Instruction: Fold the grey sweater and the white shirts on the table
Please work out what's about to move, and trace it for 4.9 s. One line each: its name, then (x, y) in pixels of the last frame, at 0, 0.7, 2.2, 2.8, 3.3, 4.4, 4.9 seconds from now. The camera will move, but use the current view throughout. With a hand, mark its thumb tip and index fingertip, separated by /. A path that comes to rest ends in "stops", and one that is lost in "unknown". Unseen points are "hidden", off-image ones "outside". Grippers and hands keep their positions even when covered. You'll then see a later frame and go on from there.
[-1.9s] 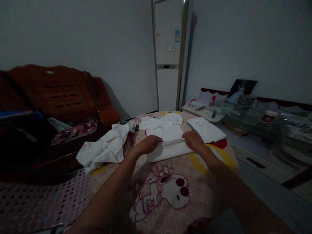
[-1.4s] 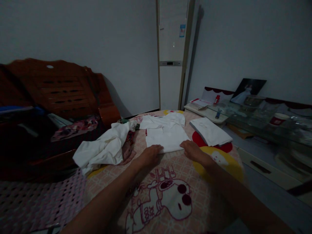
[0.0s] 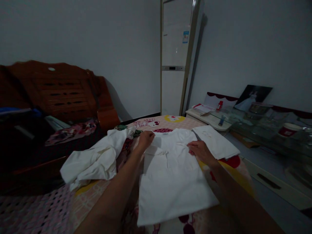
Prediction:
white T-shirt: (173, 174) (171, 169) stops
left hand: (153, 135)/(154, 138) (147, 133)/(148, 131) (142, 130)/(142, 130) (147, 135)/(143, 139) (146, 137)/(148, 132) (144, 134)/(149, 131) (145, 134)/(148, 132)
right hand: (188, 146)/(186, 148) (183, 129)/(182, 129) (176, 126)/(174, 125) (161, 155)/(159, 155) (162, 152)/(161, 153) (163, 151)/(161, 144) (169, 143)/(169, 144)

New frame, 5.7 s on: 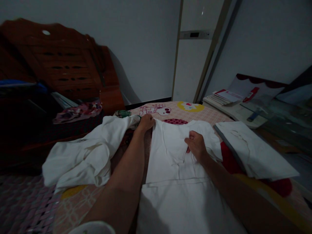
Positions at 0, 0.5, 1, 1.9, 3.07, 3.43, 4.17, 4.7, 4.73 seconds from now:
left hand: (153, 120)/(154, 120) (152, 117)/(149, 118) (155, 122)/(154, 116) (159, 120)/(160, 118) (162, 125)/(164, 123) (164, 121)/(166, 118) (185, 142)/(186, 141) (197, 150)/(194, 144) (198, 150)/(193, 144)
right hand: (186, 141)/(188, 140) (186, 142)/(185, 140) (186, 142)/(185, 140) (183, 138)/(187, 126) (180, 145)/(178, 146) (189, 141)/(185, 141) (217, 143)/(217, 140) (212, 127)/(214, 126) (212, 127)/(214, 126)

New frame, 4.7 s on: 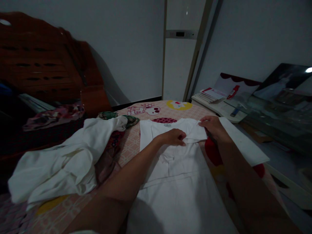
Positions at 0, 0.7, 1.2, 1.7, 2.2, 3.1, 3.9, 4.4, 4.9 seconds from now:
left hand: (186, 147)/(182, 142) (177, 141)/(171, 144) (170, 127)/(167, 131) (170, 133)/(169, 131) (171, 132)/(169, 132) (170, 130)/(170, 131) stops
right hand: (198, 124)/(200, 122) (185, 123)/(182, 118) (196, 124)/(194, 123) (190, 120)/(187, 118) (189, 122)/(188, 121) (190, 124)/(191, 124) (178, 157)/(181, 157) (180, 155)/(178, 155) (185, 159)/(185, 160)

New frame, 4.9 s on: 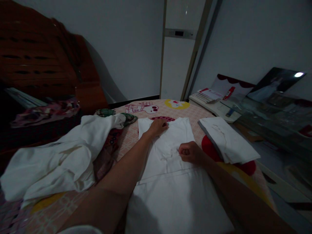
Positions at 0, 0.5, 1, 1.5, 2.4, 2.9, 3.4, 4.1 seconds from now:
white T-shirt: (170, 168) (170, 169) (170, 168) (170, 168) (172, 177) (172, 174) (174, 176) (170, 150)
left hand: (167, 127)/(167, 128) (167, 127)/(167, 128) (163, 130)/(164, 128) (168, 133)/(169, 131) (167, 147)/(165, 149) (160, 184)/(157, 174) (160, 175)/(163, 171) (158, 123)/(158, 122)
right hand: (183, 157)/(183, 157) (181, 159)/(182, 159) (179, 160)/(175, 158) (178, 160)/(174, 158) (186, 171)/(186, 167) (188, 178)/(191, 174) unknown

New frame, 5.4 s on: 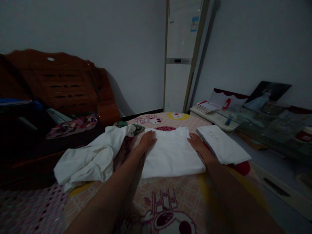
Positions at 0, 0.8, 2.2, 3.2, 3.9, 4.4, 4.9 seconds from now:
left hand: (155, 140)/(155, 134) (165, 136)/(165, 133) (162, 146)/(163, 139) (151, 162)/(148, 162) (157, 164)/(155, 157) (155, 159)/(153, 158) (150, 163)/(148, 162)
right hand: (188, 139)/(186, 135) (183, 135)/(181, 133) (184, 146)/(181, 141) (198, 161)/(199, 160) (200, 163)/(204, 162) (200, 161)/(201, 159) (200, 163)/(198, 158)

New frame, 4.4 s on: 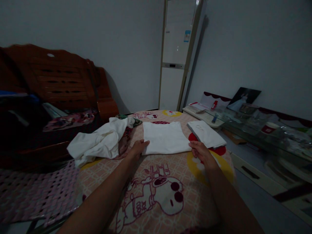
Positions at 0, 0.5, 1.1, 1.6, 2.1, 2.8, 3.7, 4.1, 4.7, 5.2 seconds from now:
left hand: (152, 143)/(150, 143) (148, 147)/(146, 146) (149, 147)/(149, 139) (162, 152)/(162, 142) (155, 147)/(152, 139) (147, 128)/(143, 123) (147, 126)/(145, 126) unknown
right hand: (188, 144)/(189, 144) (188, 147)/(187, 144) (189, 145)/(187, 144) (177, 149)/(176, 142) (177, 149)/(177, 143) (178, 133)/(178, 130) (176, 125)/(180, 124) (177, 124)/(178, 122) (186, 138)/(184, 136) (191, 142)/(186, 141)

